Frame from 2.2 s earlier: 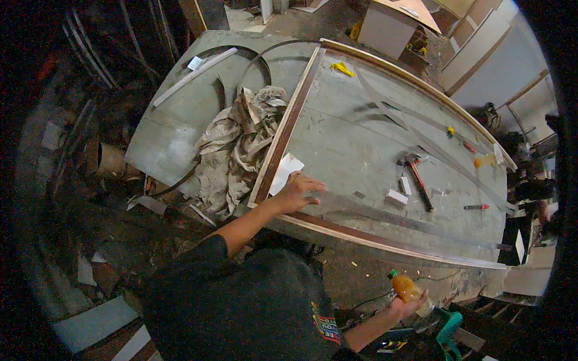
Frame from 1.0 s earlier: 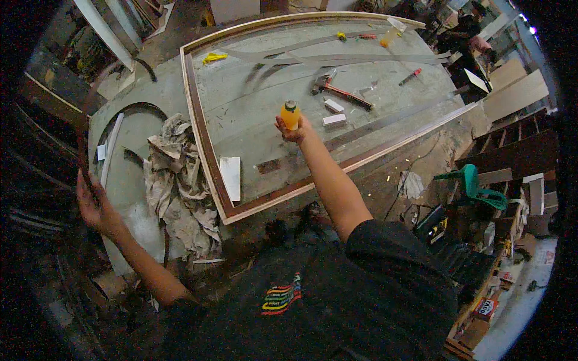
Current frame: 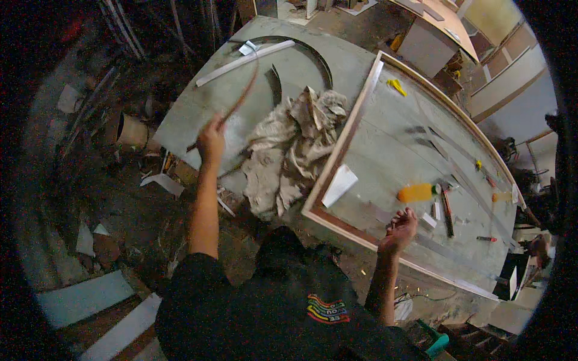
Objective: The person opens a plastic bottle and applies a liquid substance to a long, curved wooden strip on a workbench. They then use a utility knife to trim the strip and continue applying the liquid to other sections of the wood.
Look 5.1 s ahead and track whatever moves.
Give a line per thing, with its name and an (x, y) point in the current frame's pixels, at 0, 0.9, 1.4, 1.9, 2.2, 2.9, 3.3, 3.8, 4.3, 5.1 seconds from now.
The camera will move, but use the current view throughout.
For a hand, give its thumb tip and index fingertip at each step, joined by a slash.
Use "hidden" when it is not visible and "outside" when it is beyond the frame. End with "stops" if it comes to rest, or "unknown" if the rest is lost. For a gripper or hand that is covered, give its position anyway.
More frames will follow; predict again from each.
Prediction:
brown wood veneer strip: (247, 88) (287, 29) (336, 212) (398, 274) (425, 308) (483, 306) (499, 301) (503, 285) (501, 283) (466, 321)
left hand: (225, 128)/(218, 116) (210, 130)/(207, 119) (203, 90)/(221, 81) (316, 119)/(324, 116) (368, 205)/(357, 172) (477, 272)/(481, 270) (485, 275)/(487, 271) (488, 277)/(488, 275) (479, 276)/(480, 273) (471, 342)/(479, 343)
right hand: (409, 211)/(406, 207) (347, 76)/(351, 71) (344, 211)/(368, 201) (392, 316)/(407, 303) (407, 336)/(418, 326) (476, 352)/(482, 346) (497, 330)/(501, 325) (505, 286)/(505, 283) (504, 285)/(504, 283) (457, 306)/(459, 304)

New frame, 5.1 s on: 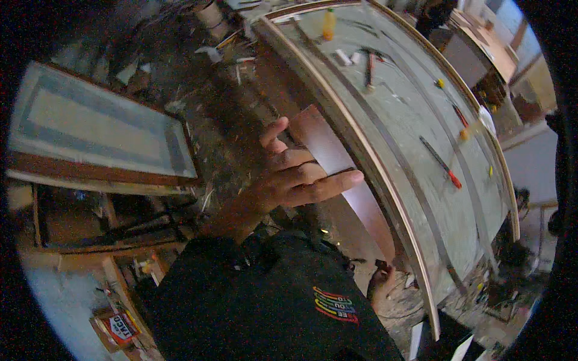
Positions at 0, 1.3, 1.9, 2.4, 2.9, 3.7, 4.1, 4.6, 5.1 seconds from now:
brown wood veneer strip: (361, 199) (205, 64) (205, 37) (236, 43) (223, 24) (213, 10) outside outside (222, 12)
metal file with red handle: (441, 162) (441, 162) (441, 162) (441, 162) (441, 162) (426, 183) (276, 48) (206, 10) (228, 23)
left hand: (326, 159)/(345, 170) (170, 40)/(173, 32) (176, 12)/(177, 9) (213, 36)/(218, 37) outside outside outside outside outside/(222, 3)
right hand: (383, 267)/(386, 266) (259, 99)/(265, 98) (212, 50)/(217, 45) (256, 49)/(262, 41) (423, 190)/(434, 176) (427, 171)/(434, 166) (297, 23)/(308, 21) (201, 14)/(212, 7) (221, 22)/(223, 21)

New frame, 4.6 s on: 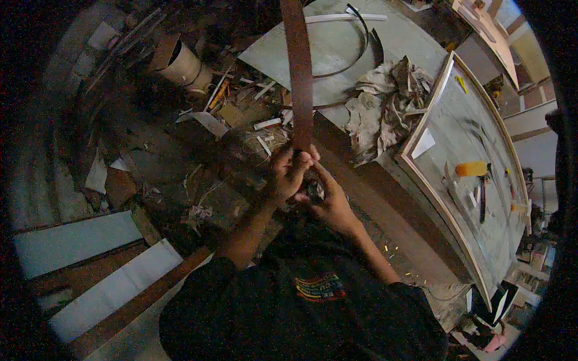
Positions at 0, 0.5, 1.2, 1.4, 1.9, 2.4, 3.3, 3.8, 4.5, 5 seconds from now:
brown wood veneer strip: (302, 99) (276, 126) (256, 87) (255, 87) (250, 55) (276, 76) (270, 81) (272, 89) (280, 86) (283, 85)
metal file with red handle: (314, 190) (334, 170) (277, 156) (263, 158) (238, 157) (241, 161) (216, 172) (242, 189) (201, 203) (189, 212)
left hand: (306, 154)/(313, 150) (247, 90)/(247, 91) (248, 24)/(258, 24) (239, 24)/(252, 29) (242, 3)/(250, 6) (304, 23)/(302, 23) (319, 28)/(315, 20) (252, 137)/(268, 143) (261, 122)/(268, 127) (263, 122)/(267, 124)
right hand: (300, 198)/(311, 164) (297, 157)/(292, 146) (263, 160)/(269, 150) (251, 152)/(256, 143) (232, 142)/(237, 136) (241, 146)/(245, 150) (231, 137)/(232, 143) (250, 170)/(251, 177) (219, 204)/(215, 198) (207, 205)/(202, 201)

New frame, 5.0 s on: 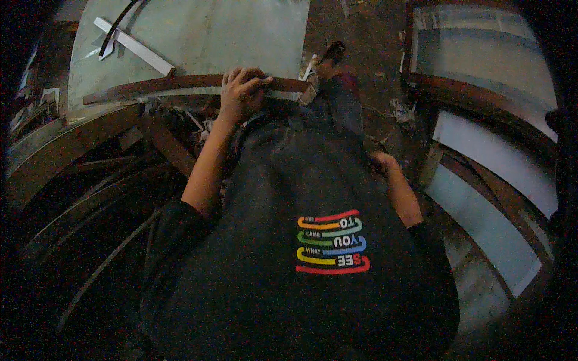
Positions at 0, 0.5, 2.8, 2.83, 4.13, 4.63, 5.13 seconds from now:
metal file with red handle: (381, 161) (387, 174) (289, 139) (289, 140) (290, 129) (294, 111) (295, 132)
left hand: (266, 87)/(268, 79) (269, 93)/(270, 80) (275, 95)/(301, 76) (276, 96)/(301, 76) (278, 90)/(301, 71) (282, 93)/(304, 69) (288, 96)/(310, 71)
right hand: (370, 141)/(367, 148) (380, 147)/(376, 152) (293, 112)/(297, 101) (293, 112)/(296, 101) (291, 106)/(295, 95) (295, 83)/(297, 77) (296, 113)/(302, 100)

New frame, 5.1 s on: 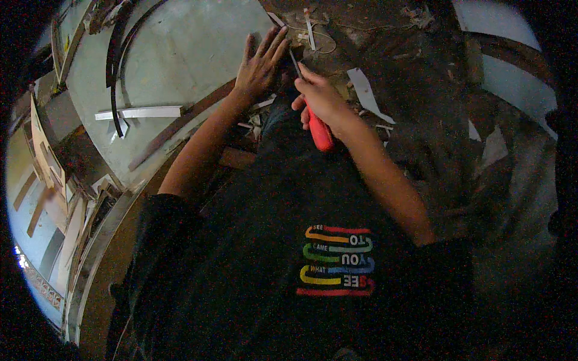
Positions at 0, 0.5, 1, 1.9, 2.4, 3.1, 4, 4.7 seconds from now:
brown wood veneer strip: (201, 106) (197, 110) (239, 88) (244, 89) (236, 92) (216, 111) (233, 99) (226, 101)
metal file with red handle: (307, 97) (309, 94) (318, 99) (317, 97) (318, 102) (321, 108) (336, 92) (322, 96)
left hand: (287, 68)/(288, 36) (287, 63)/(284, 27) (285, 69)/(305, 34) (286, 71)/(300, 47) (290, 71)/(302, 57) (280, 78)/(301, 58) (287, 73)/(314, 39) (291, 70)/(317, 29)
right hand: (294, 81)/(298, 65) (302, 89)/(304, 71) (318, 91)/(313, 76) (317, 94)/(311, 83) (314, 94)/(310, 82) (314, 93)/(311, 83) (330, 86)/(329, 84) (293, 100)/(294, 95)

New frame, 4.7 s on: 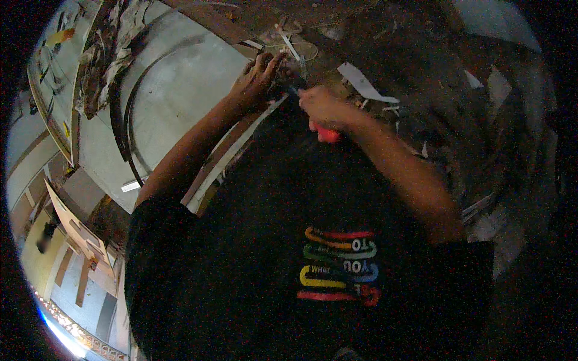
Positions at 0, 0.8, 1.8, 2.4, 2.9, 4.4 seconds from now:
brown wood veneer strip: (230, 140) (227, 142) (296, 209) (351, 234) (234, 200) hidden
metal file with red handle: (310, 108) (372, 134) hidden hidden hidden hidden
left hand: (276, 94)/(283, 52) (266, 97)/(272, 80) (333, 203)/(304, 183) (361, 213)/(336, 216) (324, 147)/(300, 118) unknown
right hand: (286, 120)/(286, 115) (372, 128)/(368, 123) (371, 151)/(366, 149) (370, 152)/(366, 152) (367, 149)/(364, 151) outside

